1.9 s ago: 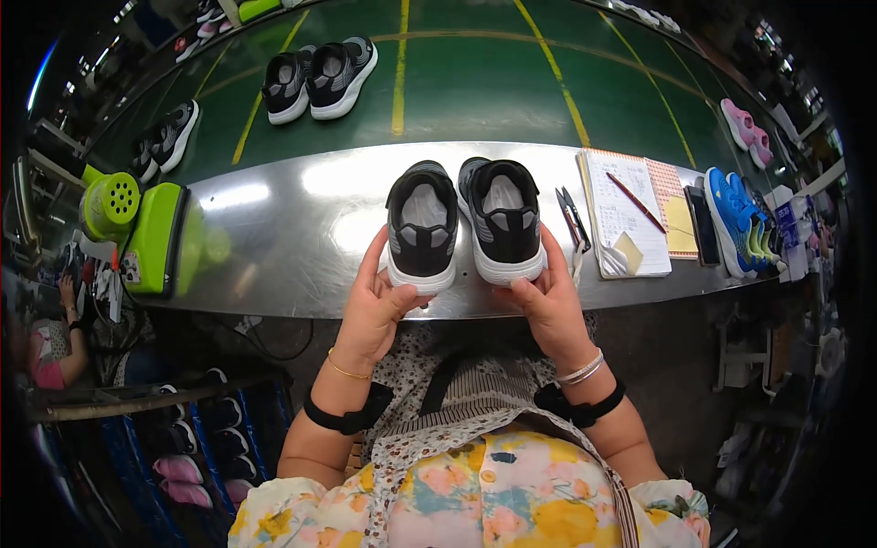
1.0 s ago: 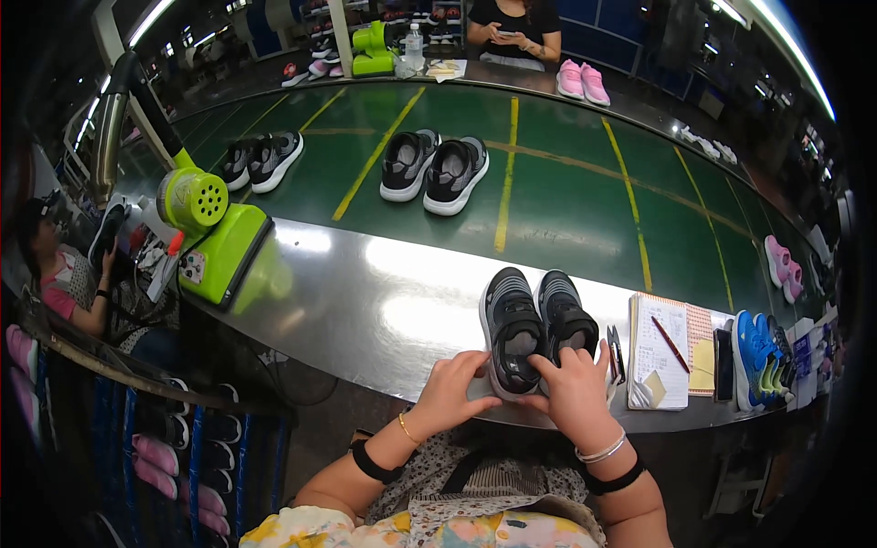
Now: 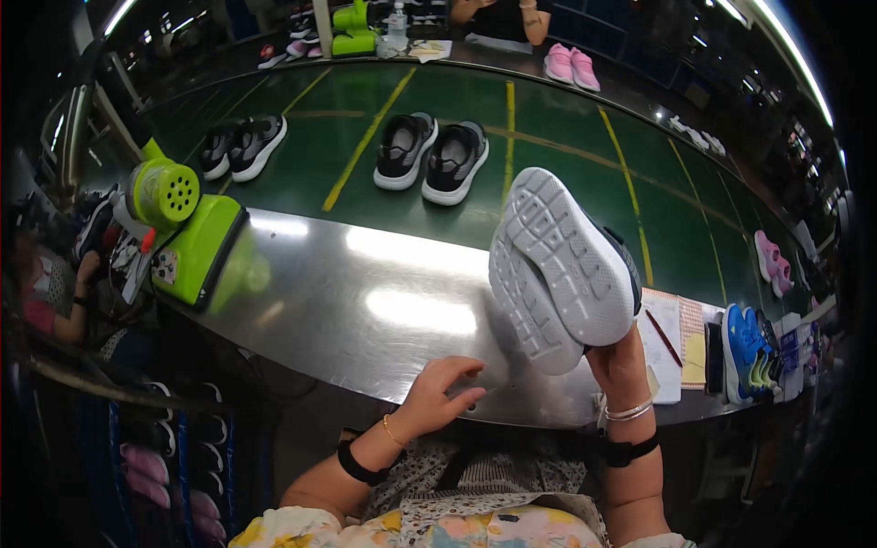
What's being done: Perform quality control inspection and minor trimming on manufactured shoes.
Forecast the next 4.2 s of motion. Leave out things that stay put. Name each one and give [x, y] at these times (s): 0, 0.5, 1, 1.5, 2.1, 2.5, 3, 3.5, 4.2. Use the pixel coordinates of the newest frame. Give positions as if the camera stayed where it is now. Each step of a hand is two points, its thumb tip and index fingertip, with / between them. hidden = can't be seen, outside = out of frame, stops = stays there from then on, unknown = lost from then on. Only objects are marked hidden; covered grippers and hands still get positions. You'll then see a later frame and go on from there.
black sneaker with white sole: [573, 255] [568, 192] stops
black sneaker with white sole: [528, 308] [615, 210] stops
left hand: [481, 393]/[480, 365] [498, 388]/[495, 363] [500, 389]/[499, 366] [498, 383]/[495, 366] [495, 377]/[492, 361] stops
right hand: [631, 321]/[598, 286] [597, 217]/[608, 185] [538, 383]/[537, 348] [543, 367]/[548, 353] stops

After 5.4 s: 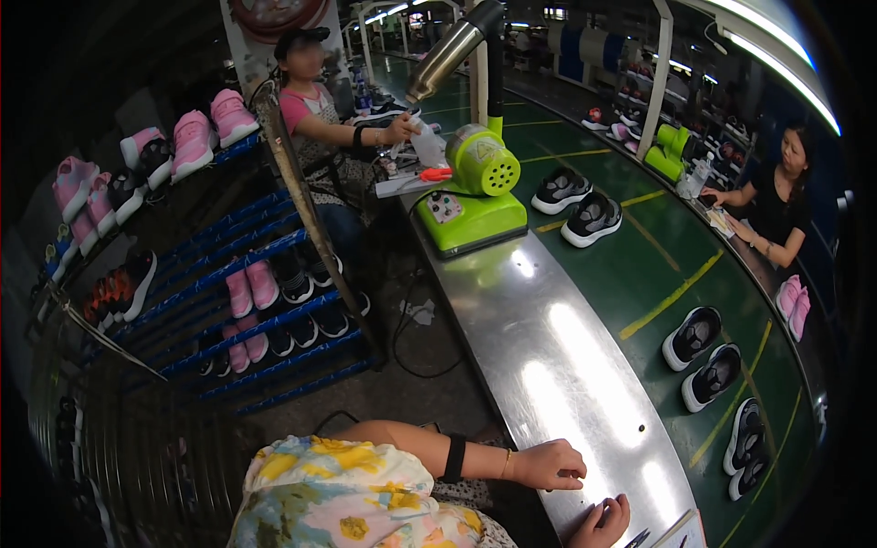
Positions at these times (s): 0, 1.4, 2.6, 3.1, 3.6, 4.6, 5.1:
black sneaker with white sole: [692, 338] [692, 338] [692, 338] [692, 338] [692, 338] [618, 423] [611, 422]
black sneaker with white sole: [711, 378] [711, 378] [711, 378] [711, 378] [736, 381] [673, 469] [646, 482]
left hand: [575, 488]/[575, 479] [577, 487]/[579, 478] [573, 441]/[577, 434] [557, 427]/[560, 421] [560, 421]/[562, 416] [556, 405]/[572, 387] [544, 412]/[560, 404]
right hand: [601, 509]/[611, 503] [602, 509]/[610, 504] [605, 512]/[614, 506] [621, 495]/[635, 484] [700, 398]/[724, 372] [634, 497]/[644, 492] [606, 515]/[620, 498]

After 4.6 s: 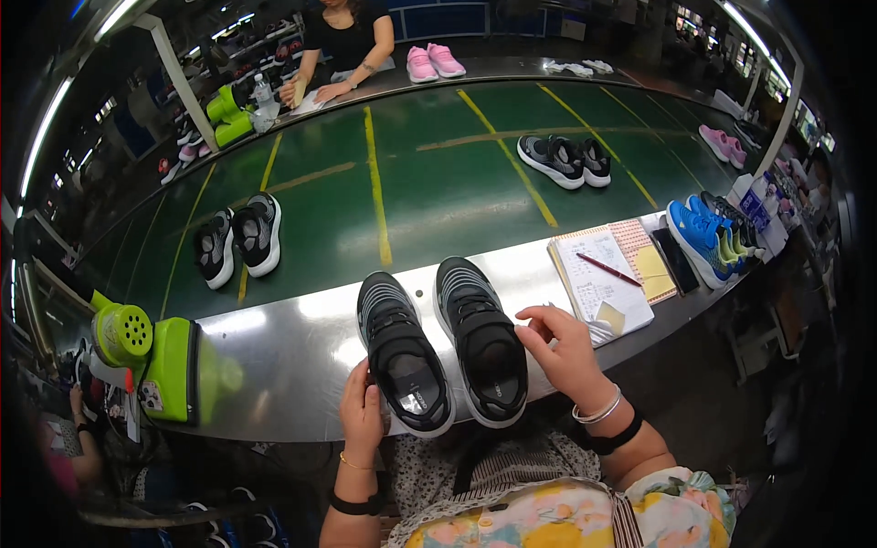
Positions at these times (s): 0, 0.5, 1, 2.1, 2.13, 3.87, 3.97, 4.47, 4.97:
black sneaker with white sole: [481, 340] [497, 338] [499, 349] [494, 335] [496, 334] [533, 441] [528, 431] [527, 414] [533, 411]
left hand: [375, 384]/[364, 358] [378, 399]/[378, 377] [380, 403]/[393, 381] [377, 406]/[385, 377] [376, 406]/[386, 377] [514, 424]/[487, 364] [522, 430]/[493, 371] [519, 446]/[510, 380] [526, 439]/[499, 372]
right hand: [520, 334]/[521, 316] [532, 355]/[519, 333] [530, 362]/[506, 351] [532, 378]/[519, 338] [532, 375]/[518, 337] [443, 433]/[408, 368] [452, 367]/[427, 304] [538, 266]/[481, 276] [499, 393]/[497, 295]

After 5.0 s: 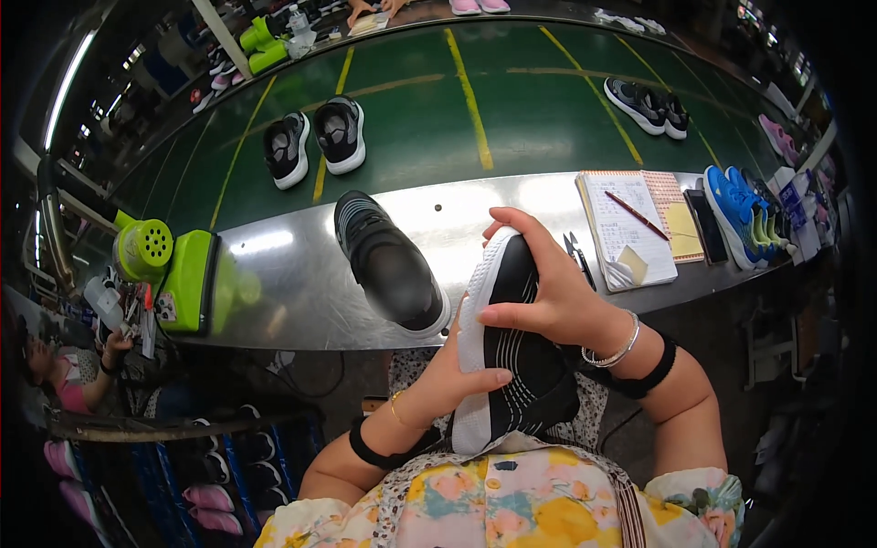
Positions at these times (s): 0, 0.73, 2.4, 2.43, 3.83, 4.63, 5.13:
black sneaker with white sole: [389, 263] [389, 263] [381, 263] [385, 262] [405, 247] [383, 278] [432, 172]
black sneaker with white sole: [510, 342] [512, 340] [545, 271] [545, 269] [527, 244] [488, 233] [540, 166]
left hand: [510, 378]/[498, 300] [508, 374]/[495, 287] [376, 302]/[361, 271] [371, 303]/[361, 271] [400, 348]/[389, 313] [439, 314]/[412, 287] [380, 288]/[378, 285]
right hand: [485, 319]/[495, 210] [538, 218]/[504, 215] [577, 340]/[563, 286] [578, 346]/[565, 283] [539, 347]/[569, 281] [494, 351]/[472, 301] [543, 247]/[535, 204]

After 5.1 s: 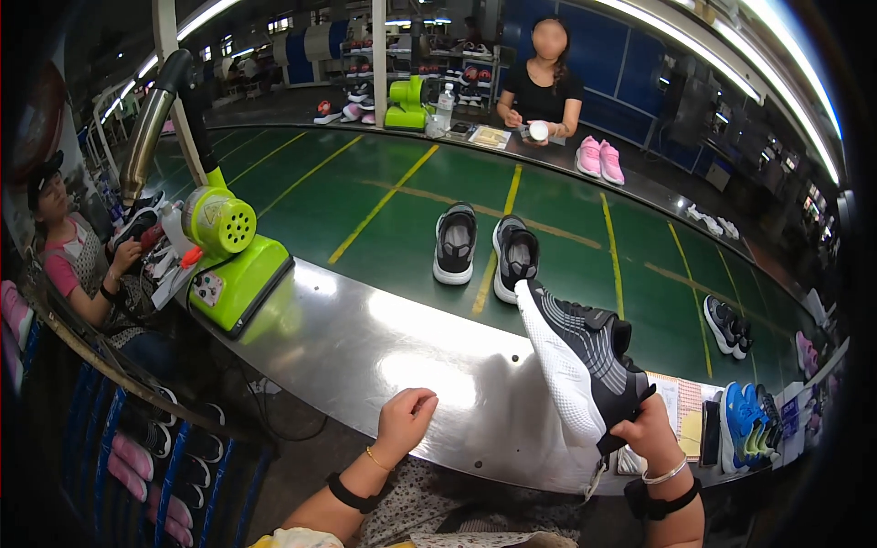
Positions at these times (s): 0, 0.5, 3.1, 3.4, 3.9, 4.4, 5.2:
black sneaker with white sole: [582, 363] [681, 284] stops
black sneaker with white sole: [623, 359] [701, 312] stops
black sneaker with white sole: [515, 258] [515, 258] [515, 258] [515, 258] [561, 271] [544, 260] [544, 260]
blue and white can: [539, 132] [539, 132] [539, 132] [539, 132] [539, 132] [572, 235] [562, 296]
left hand: [433, 400]/[432, 395] [428, 400]/[427, 399] [421, 395]/[419, 394] [421, 396]/[419, 396] [424, 400]/[422, 400] [422, 409]/[420, 408] [426, 400]/[424, 395]
right hand: [601, 432]/[608, 392] [604, 384]/[622, 356] [527, 451]/[536, 432] [526, 454]/[537, 434] [567, 310]/[586, 279] [576, 267]/[602, 247] [594, 303]/[609, 281]

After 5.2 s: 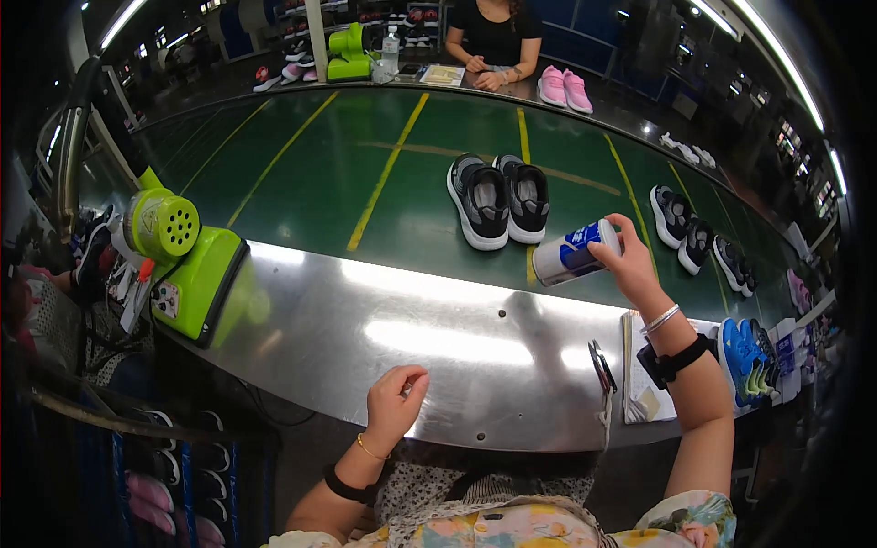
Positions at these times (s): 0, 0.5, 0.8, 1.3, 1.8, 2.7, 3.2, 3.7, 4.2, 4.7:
black sneaker with white sole: [477, 201] [477, 201] [477, 201] [477, 201] [477, 201] [477, 201] [477, 201] [477, 201] [477, 201] [495, 228]
black sneaker with white sole: [523, 199] [523, 199] [523, 199] [523, 199] [523, 199] [523, 199] [523, 199] [523, 199] [554, 196] [540, 248]
blue and white can: [575, 252] [511, 394] [512, 407] [538, 434] [546, 434] [486, 389] [250, 294] [217, 274] stops
left hand: [425, 379]/[422, 373] [521, 428]/[483, 330] [528, 427]/[474, 343] [514, 440]/[539, 363] [513, 442]/[549, 370] [476, 405]/[468, 344] [285, 296]/[247, 281] [375, 361]/[362, 342] [394, 368]/[388, 355] [390, 370]/[383, 360]
right hand: [595, 248]/[606, 221] [544, 337]/[501, 338] [548, 341]/[499, 340] [488, 407]/[512, 353] [492, 406]/[529, 345] [477, 402]/[505, 343] [499, 404]/[521, 340] [505, 382]/[494, 366] [539, 244]/[546, 208] [501, 248]/[516, 248]

